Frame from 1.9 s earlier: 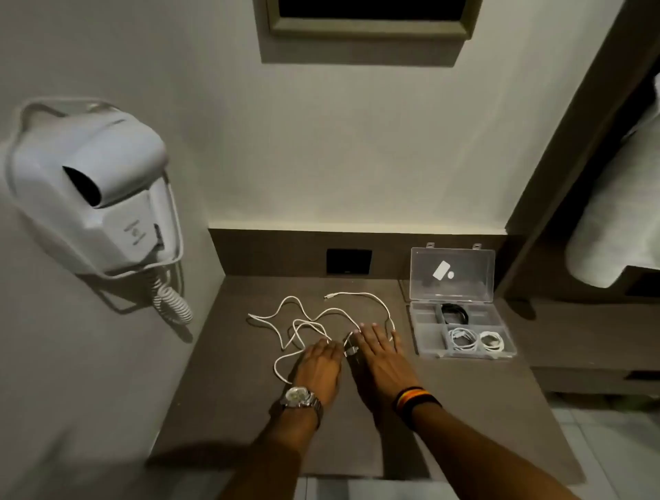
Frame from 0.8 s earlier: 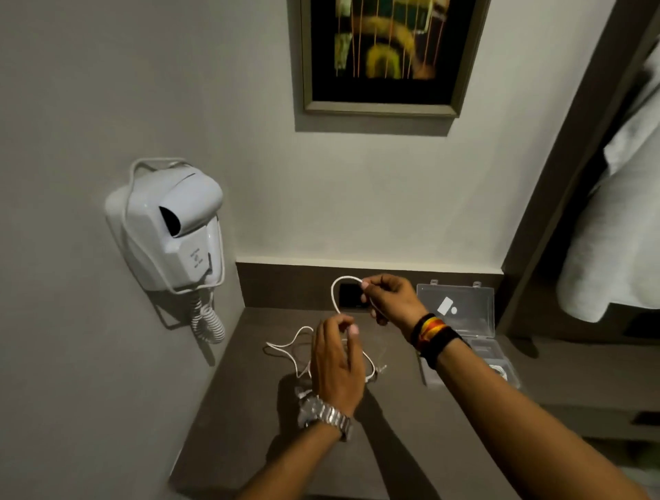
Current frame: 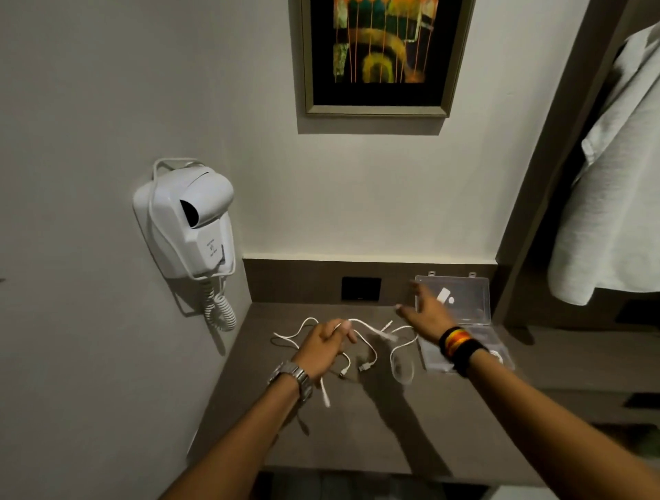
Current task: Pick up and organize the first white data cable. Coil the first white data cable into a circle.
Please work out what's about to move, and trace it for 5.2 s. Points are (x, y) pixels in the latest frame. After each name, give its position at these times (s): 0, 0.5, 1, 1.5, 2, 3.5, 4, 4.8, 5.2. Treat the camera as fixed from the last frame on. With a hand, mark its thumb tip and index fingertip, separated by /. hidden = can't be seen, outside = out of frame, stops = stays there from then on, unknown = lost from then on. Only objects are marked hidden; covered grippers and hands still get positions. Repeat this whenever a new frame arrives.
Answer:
white data cable: (369, 330) (356, 293) (350, 308) (308, 301) (332, 287) (298, 275) (334, 312) (323, 283) (321, 284)
left hand: (346, 319)/(353, 341) (322, 285)/(333, 294) (344, 308)/(359, 307) (293, 273)/(306, 264) (325, 281)/(345, 275) (286, 270)/(299, 259) (328, 308)/(344, 318) (316, 278)/(329, 294) (305, 276)/(313, 279)
right hand: (395, 306)/(406, 287) (381, 306)/(380, 316) (354, 289)/(357, 283) (331, 336)/(332, 347) (351, 293)/(351, 305) (335, 328)/(339, 343) (357, 272)/(343, 266) (336, 265)/(329, 261) (328, 291)/(322, 275)

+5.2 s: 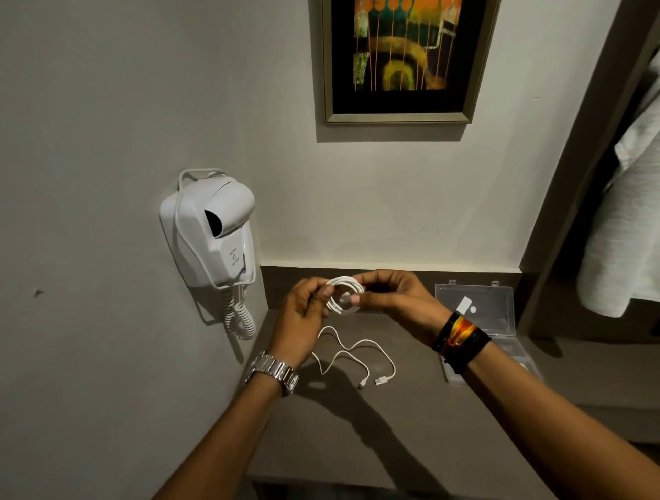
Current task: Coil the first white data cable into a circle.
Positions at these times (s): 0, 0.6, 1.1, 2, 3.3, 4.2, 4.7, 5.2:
white data cable: (343, 295) (354, 296) (348, 297) (337, 306) (348, 313) (351, 324) (352, 326) (373, 317)
left hand: (328, 286)/(336, 290) (343, 299)/(343, 303) (337, 302)/(338, 313) (326, 303)/(324, 313) (325, 310)/(328, 321) (351, 318)/(346, 316) (353, 325)/(355, 315) (346, 316)/(365, 327)
right hand: (352, 302)/(345, 285) (358, 291)/(367, 269) (351, 290)/(361, 270) (348, 300)/(356, 285) (362, 303)/(356, 301) (360, 315)/(353, 313) (366, 317)/(361, 319) (384, 314)/(379, 320)

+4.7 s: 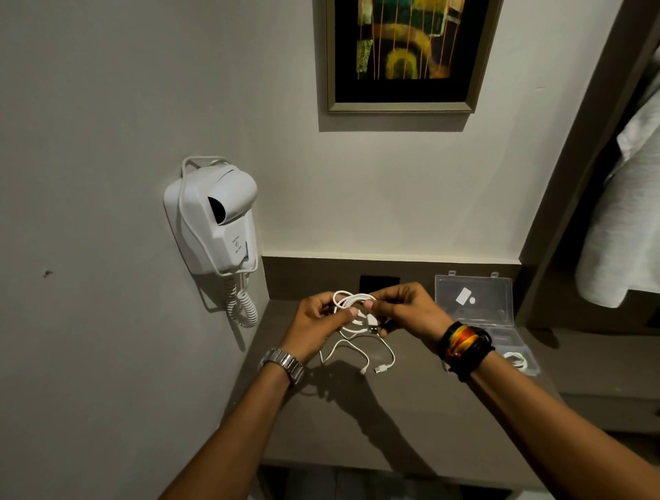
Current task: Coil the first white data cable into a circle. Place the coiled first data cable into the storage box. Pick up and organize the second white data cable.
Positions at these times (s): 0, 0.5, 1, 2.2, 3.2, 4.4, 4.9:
white data cable: (354, 310) (374, 303) (427, 308) (468, 351) (465, 357) stops
white data cable: (354, 347) (354, 347) (354, 347) (354, 347) (354, 347) (365, 308) (396, 277)
left hand: (354, 312)/(357, 302) (347, 303)/(367, 314) (414, 326)/(426, 327) (457, 350)/(448, 352) (460, 352)/(449, 348) (340, 262)/(348, 254) (392, 264)/(417, 260)
right hand: (367, 304)/(362, 306) (386, 301)/(380, 307) (438, 303)/(435, 306) (472, 346)/(470, 346) (473, 362)/(470, 354) (378, 325)/(372, 330) (419, 272)/(413, 276)

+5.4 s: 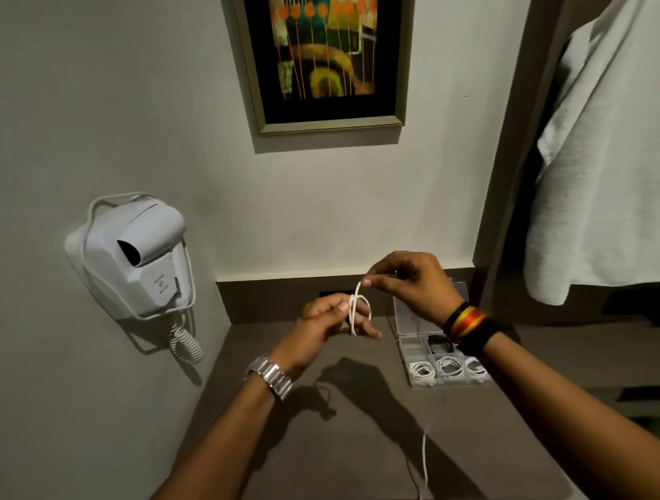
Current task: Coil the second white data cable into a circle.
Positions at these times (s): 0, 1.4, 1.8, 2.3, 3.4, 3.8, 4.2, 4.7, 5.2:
white data cable: (359, 310) (328, 301) (279, 303) (333, 317) (328, 322) (322, 317) (309, 325) (325, 319) (321, 324)
left hand: (348, 303)/(368, 313) (314, 298)/(335, 302) (260, 287)/(281, 294) (323, 307)/(337, 323) (315, 307)/(319, 325) (307, 307)/(305, 316) (293, 309)/(293, 321) (307, 307)/(319, 327) (306, 315)/(316, 330)
right hand: (367, 279)/(368, 278) (355, 278)/(351, 279) (337, 354)/(321, 335) (343, 301)/(339, 299) (332, 313)/(321, 308) (327, 329)/(328, 300) (342, 330)/(344, 335) (335, 328)/(328, 325) (329, 323)/(323, 314)

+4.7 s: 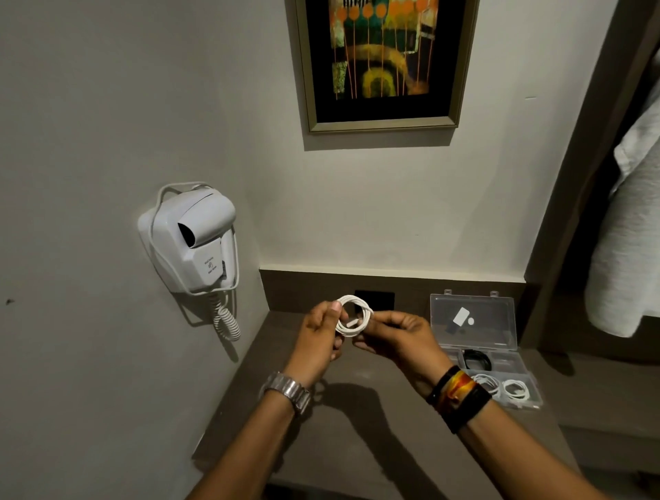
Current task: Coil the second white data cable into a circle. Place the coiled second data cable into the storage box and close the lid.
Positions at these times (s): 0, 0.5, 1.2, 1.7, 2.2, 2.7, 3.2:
white data cable: (352, 315) (346, 319) (440, 330) (452, 344) (453, 345) stops
left hand: (336, 302)/(346, 323) (335, 309)/(343, 326) (397, 340)/(405, 338) (434, 353)/(438, 354) (436, 352)/(432, 352) (444, 345)/(441, 345) (454, 315)/(460, 308)
right hand: (361, 326)/(355, 322) (355, 320)/(351, 311) (452, 335)/(455, 342) (453, 350)/(463, 348) (462, 349)/(463, 342) (473, 335)/(470, 333) (507, 318)/(501, 300)

